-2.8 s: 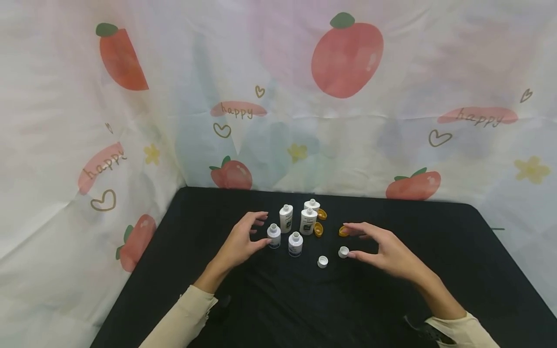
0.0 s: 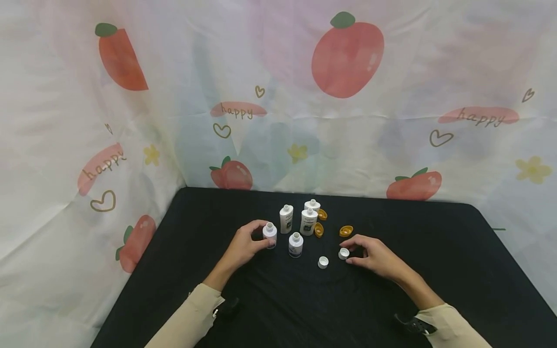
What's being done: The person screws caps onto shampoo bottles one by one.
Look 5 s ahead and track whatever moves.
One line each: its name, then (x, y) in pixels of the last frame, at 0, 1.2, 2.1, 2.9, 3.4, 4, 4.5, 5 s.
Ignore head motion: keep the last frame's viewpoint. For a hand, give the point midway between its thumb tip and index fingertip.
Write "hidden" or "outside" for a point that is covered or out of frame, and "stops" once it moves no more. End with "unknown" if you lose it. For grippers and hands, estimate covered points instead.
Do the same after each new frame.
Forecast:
small round white shampoo bottle: (270, 235) (271, 228) (277, 225) (286, 225) (290, 225) (296, 227) (303, 227) (306, 230)
white bottle cap: (344, 253) (343, 244) (343, 232) (340, 224) (334, 218) (325, 212) (317, 210) (312, 214)
left hand: (282, 233) (285, 225) (289, 221) (297, 222) (302, 223) (308, 224) (315, 227) (319, 226)
right hand: (353, 253) (352, 243) (352, 233) (348, 224) (344, 218) (335, 211) (328, 210) (323, 214)

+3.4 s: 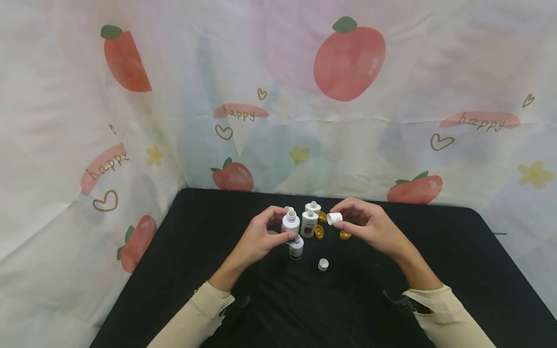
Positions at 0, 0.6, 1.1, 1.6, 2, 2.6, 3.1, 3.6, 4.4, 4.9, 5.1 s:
small round white shampoo bottle: (291, 226) (297, 228) (304, 229) (306, 232) (307, 232) (307, 233) (305, 233) (305, 234) stops
white bottle cap: (335, 219) (326, 214) (318, 212) (313, 215) (312, 217) (311, 219) stops
left hand: (303, 224) (308, 226) (316, 229) (319, 228) (320, 228) (319, 230) (318, 231) (318, 233) stops
right hand: (345, 220) (336, 213) (329, 212) (324, 216) (321, 218) (321, 220) (320, 221) (323, 222) (320, 223) stops

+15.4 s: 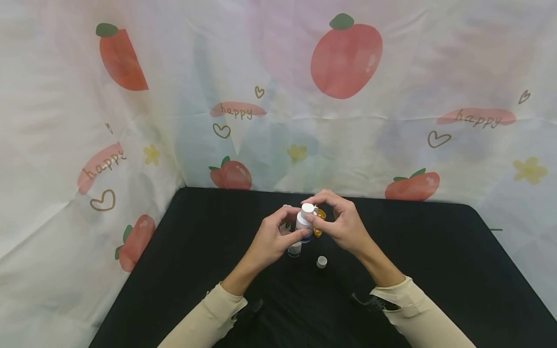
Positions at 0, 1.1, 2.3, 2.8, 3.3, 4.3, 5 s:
small round white shampoo bottle: (304, 226) (303, 226) (297, 224) (287, 231) (274, 237) (252, 249) (238, 258)
white bottle cap: (307, 210) (307, 208) (300, 209) (289, 217) (275, 224) (251, 237) (236, 249)
left hand: (317, 222) (316, 222) (310, 219) (299, 225) (285, 232) (263, 244) (249, 254)
right hand: (316, 211) (316, 211) (311, 210) (300, 218) (285, 225) (261, 236) (246, 247)

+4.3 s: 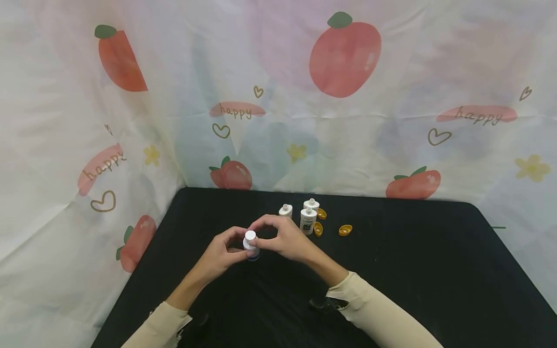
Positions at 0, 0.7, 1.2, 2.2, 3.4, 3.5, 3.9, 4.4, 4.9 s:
small round white shampoo bottle: (252, 248) (238, 257) (233, 262) (230, 265) stops
white bottle cap: (251, 237) (236, 249) (231, 253) (225, 256) (226, 256) (226, 256) (226, 256) hidden hidden
left hand: (263, 244) (249, 254) (244, 259) (239, 262) (242, 253) (245, 249) (255, 237) (266, 229) (280, 225)
right hand: (260, 236) (246, 247) (242, 252) (235, 255) (261, 256) (267, 255) (287, 248) (308, 244) (320, 244)

